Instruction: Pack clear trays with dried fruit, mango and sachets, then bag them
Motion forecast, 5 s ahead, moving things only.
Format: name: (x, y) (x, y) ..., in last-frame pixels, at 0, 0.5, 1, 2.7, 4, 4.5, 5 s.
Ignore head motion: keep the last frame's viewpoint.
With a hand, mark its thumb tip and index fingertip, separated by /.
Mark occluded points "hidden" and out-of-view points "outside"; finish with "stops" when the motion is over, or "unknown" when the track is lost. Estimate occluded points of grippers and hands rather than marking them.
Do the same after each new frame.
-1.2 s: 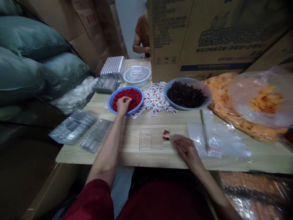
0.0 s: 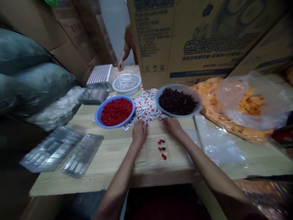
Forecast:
small white and red sachet: hidden (145, 132) (151, 146) (151, 143) stops
small white and red sachet: hidden (169, 123) (151, 155) stops
orange dried mango pieces: hidden hidden hidden (252, 106) (140, 145) stops
left hand: (147, 125)/(147, 124) (145, 131)/(144, 134) (147, 151)/(149, 151) (145, 153)/(143, 142) (137, 150)/(137, 144) unknown
right hand: (165, 120)/(163, 121) (170, 126)/(169, 127) (152, 159)/(150, 158) (245, 101)/(250, 103) (192, 129)/(188, 126) unknown

